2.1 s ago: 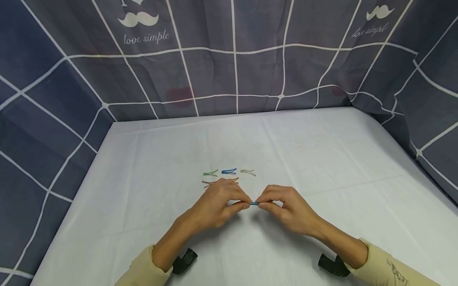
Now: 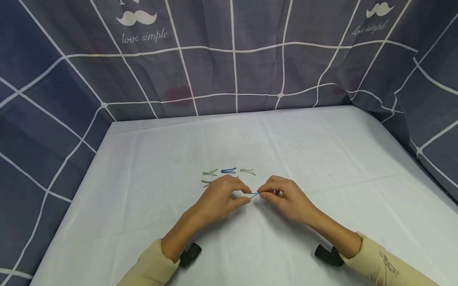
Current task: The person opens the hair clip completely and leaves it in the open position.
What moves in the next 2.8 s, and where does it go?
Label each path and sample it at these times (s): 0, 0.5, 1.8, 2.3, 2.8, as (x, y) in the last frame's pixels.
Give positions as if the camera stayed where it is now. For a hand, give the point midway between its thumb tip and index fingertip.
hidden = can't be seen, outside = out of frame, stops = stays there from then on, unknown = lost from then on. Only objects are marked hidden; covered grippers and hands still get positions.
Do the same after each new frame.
blue hair clip: (254, 195) (255, 188) (253, 180) stops
left hand: (249, 200) (251, 192) (247, 182) stops
right hand: (258, 197) (260, 190) (258, 181) stops

